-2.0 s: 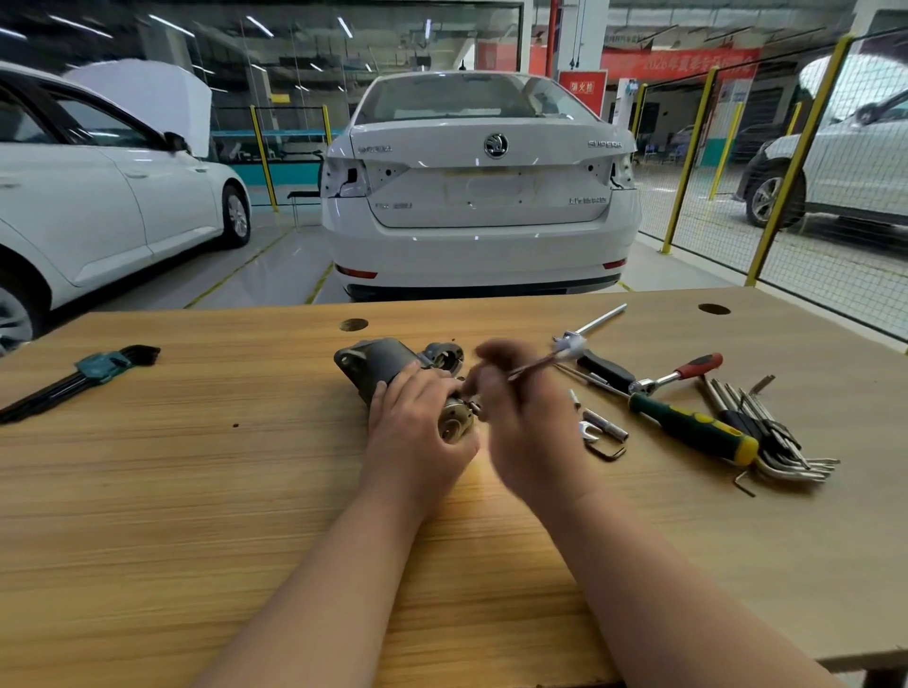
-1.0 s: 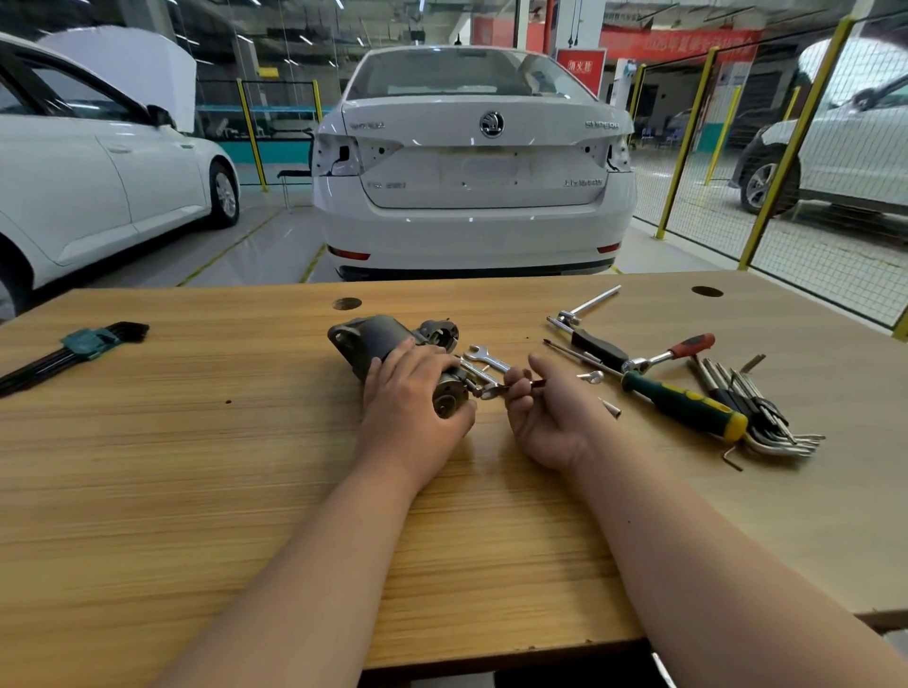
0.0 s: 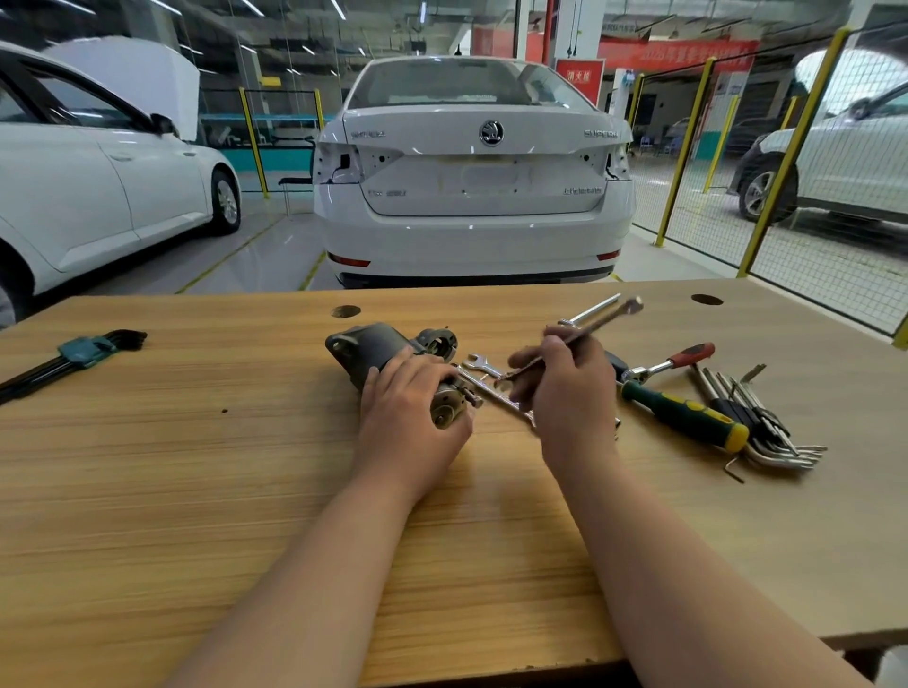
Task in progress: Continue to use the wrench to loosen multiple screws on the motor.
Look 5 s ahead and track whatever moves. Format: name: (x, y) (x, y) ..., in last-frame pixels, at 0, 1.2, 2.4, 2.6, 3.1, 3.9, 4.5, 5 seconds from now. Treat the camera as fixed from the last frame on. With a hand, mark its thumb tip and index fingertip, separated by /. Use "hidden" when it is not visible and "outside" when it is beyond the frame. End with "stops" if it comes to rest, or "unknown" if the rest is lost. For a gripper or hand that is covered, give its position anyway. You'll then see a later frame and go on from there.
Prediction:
silver combination wrench: (565, 343) (537, 363) (528, 381) (534, 361) (542, 356) (525, 394) (430, 402) (545, 379)
right hand: (547, 338)/(537, 329) (517, 361)/(510, 354) (517, 372)/(507, 372) (517, 360)/(513, 356) (527, 338)/(511, 348) (512, 381)/(492, 384) (438, 406)/(428, 390) (521, 374)/(514, 367)

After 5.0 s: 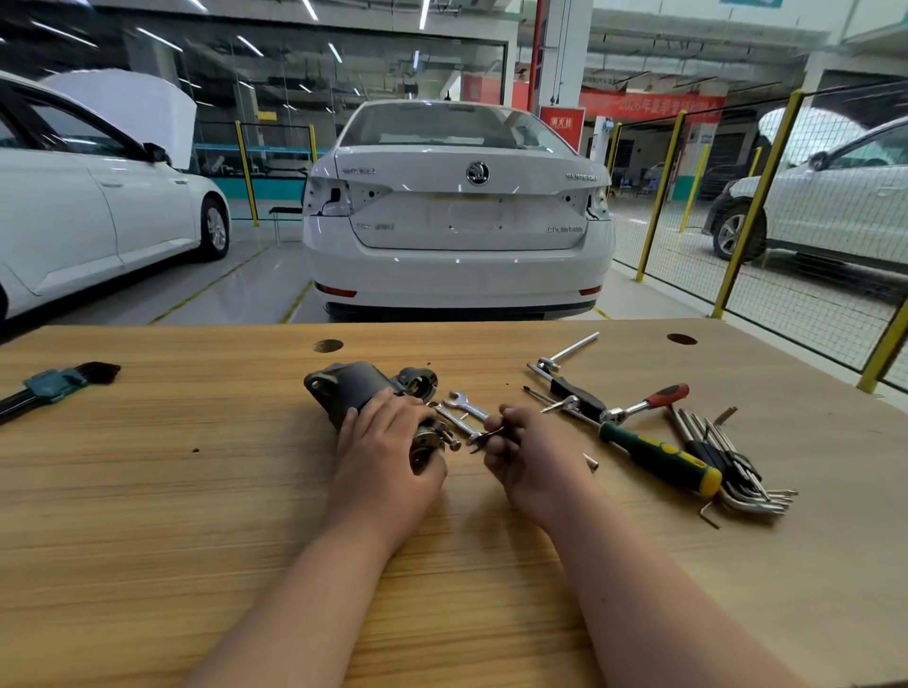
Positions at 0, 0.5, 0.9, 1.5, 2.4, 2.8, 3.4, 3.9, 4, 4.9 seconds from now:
silver combination wrench: (524, 421) (508, 424) (442, 433) (524, 424) (447, 453) (518, 427) (510, 420) (508, 432) (515, 416) (517, 432)
right hand: (500, 415)/(492, 409) (487, 414)/(481, 406) (423, 435)/(406, 432) (504, 409)/(508, 410) (416, 434)/(395, 420) (497, 420)/(496, 412) (490, 410)/(485, 399) (487, 419)/(482, 412) (493, 406)/(489, 396) (496, 418)/(494, 412)

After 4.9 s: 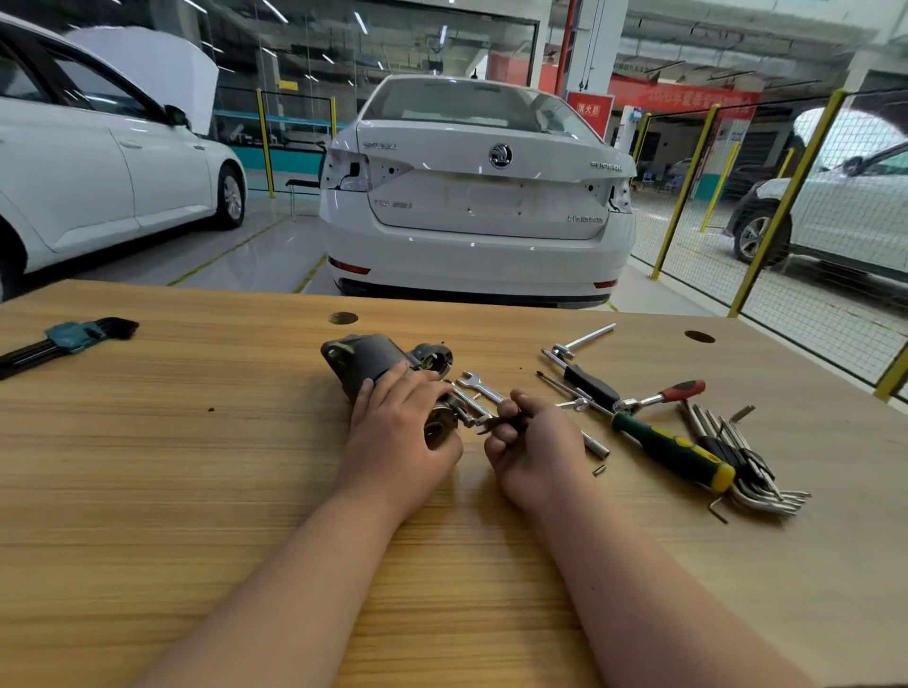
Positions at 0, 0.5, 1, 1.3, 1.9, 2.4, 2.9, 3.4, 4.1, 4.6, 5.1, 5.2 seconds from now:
silver combination wrench: (531, 414) (524, 394) (517, 373) (530, 402) (527, 376) (561, 393) (524, 401) (456, 404) (520, 401) (525, 400) (495, 400) (477, 399)
left hand: (457, 425)/(451, 374) (471, 427)/(452, 377) (468, 417)/(451, 372) (477, 425)/(454, 383) (473, 424)/(452, 376) (469, 427)/(454, 374) (474, 425)/(451, 381) (455, 420)/(444, 370) (461, 427)/(451, 377) stops
right hand: (510, 399)/(508, 393) (504, 382)/(496, 372) (479, 370)/(464, 361) (513, 388)/(502, 380) (493, 373)/(486, 366) (538, 379)/(532, 372) (503, 389)/(491, 385) (434, 411)/(425, 407) (497, 392)/(486, 379) (497, 399)/(494, 384) (468, 380)/(458, 381) (456, 399)/(462, 405)

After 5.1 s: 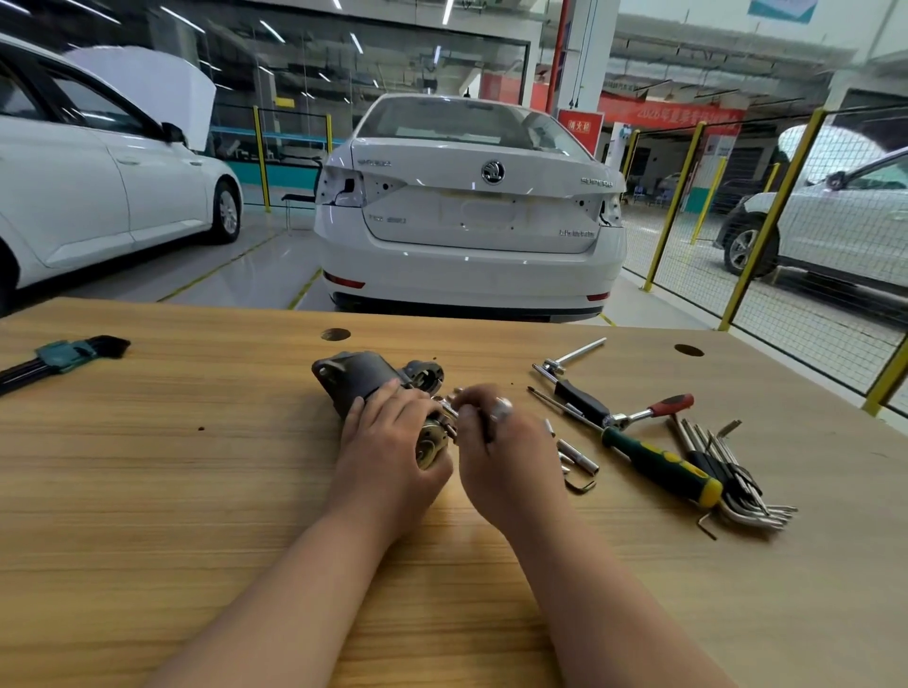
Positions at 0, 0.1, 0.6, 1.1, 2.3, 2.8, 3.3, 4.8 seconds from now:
silver combination wrench: (484, 418) (467, 417) (479, 411) (529, 410) (520, 402) (539, 392) (505, 435) (512, 426)
right hand: (457, 399)/(448, 399) (446, 416)/(452, 422) (448, 414)/(456, 442) (496, 405)/(490, 390) (486, 404)/(485, 390) (513, 383)/(499, 375) (489, 426)/(471, 425) (499, 406)/(486, 410)

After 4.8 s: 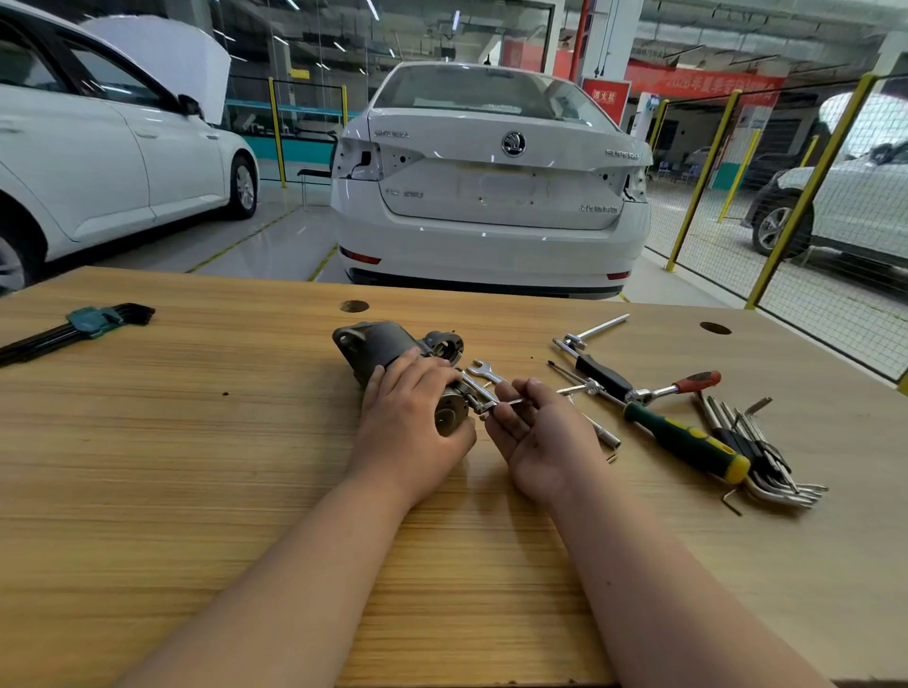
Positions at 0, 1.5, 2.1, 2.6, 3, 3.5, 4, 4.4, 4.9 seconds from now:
silver combination wrench: (533, 397) (532, 399) (526, 405) (486, 375) (571, 365) (565, 379) (543, 390) (536, 386) (407, 417)
left hand: (470, 410)/(460, 363) (487, 413)/(461, 369) (487, 404)/(459, 369) (472, 406)/(455, 361) (486, 412)/(460, 362) (475, 411)/(459, 359) (484, 408)/(459, 365) (487, 407)/(461, 365) (457, 401)/(451, 362)
right hand: (520, 378)/(507, 381) (510, 394)/(503, 387) (499, 399)/(485, 398) (459, 392)/(448, 385) (535, 362)/(529, 347) (536, 379)/(521, 363) (513, 387)/(503, 374) (512, 376)/(505, 368) (432, 417)/(417, 402)

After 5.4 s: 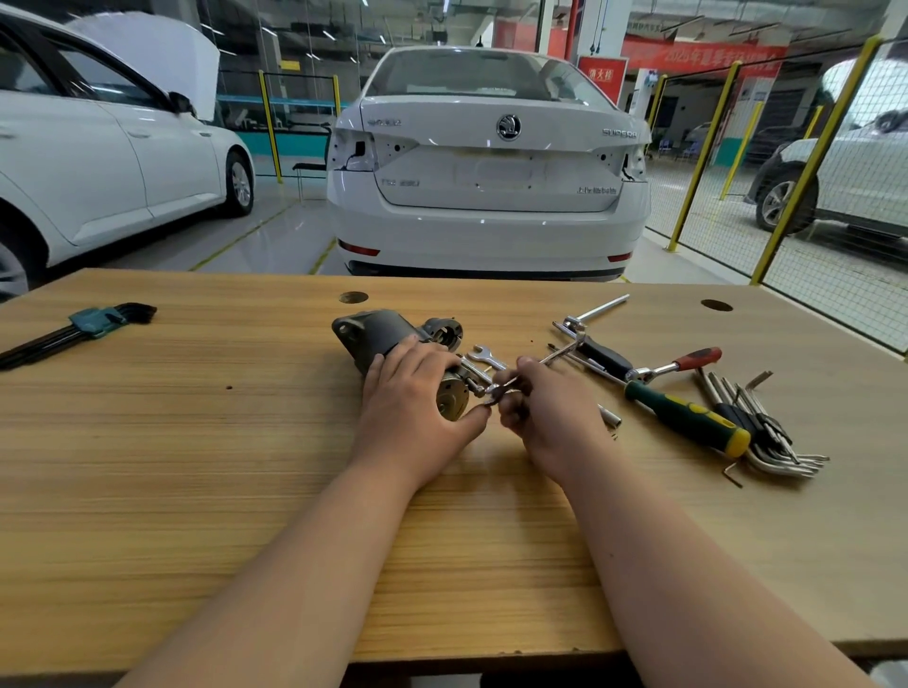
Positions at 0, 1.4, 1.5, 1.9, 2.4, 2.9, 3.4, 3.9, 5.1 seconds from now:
silver combination wrench: (538, 366) (414, 398) (467, 352) (539, 365) (535, 354) (518, 341) (539, 358) (534, 367) (545, 370)
left hand: (484, 401)/(459, 352) (455, 387)/(448, 345) (471, 388)/(453, 350) (489, 400)/(460, 352) (489, 392)/(457, 350) (483, 388)/(458, 348) (477, 394)/(457, 348) stops
right hand: (517, 364)/(508, 363) (435, 399)/(427, 387) (453, 369)/(447, 361) (525, 357)/(517, 355) (517, 346)/(509, 349) (484, 350)/(482, 343) (520, 351)/(512, 345) (513, 356)/(509, 356) (529, 355)/(517, 353)

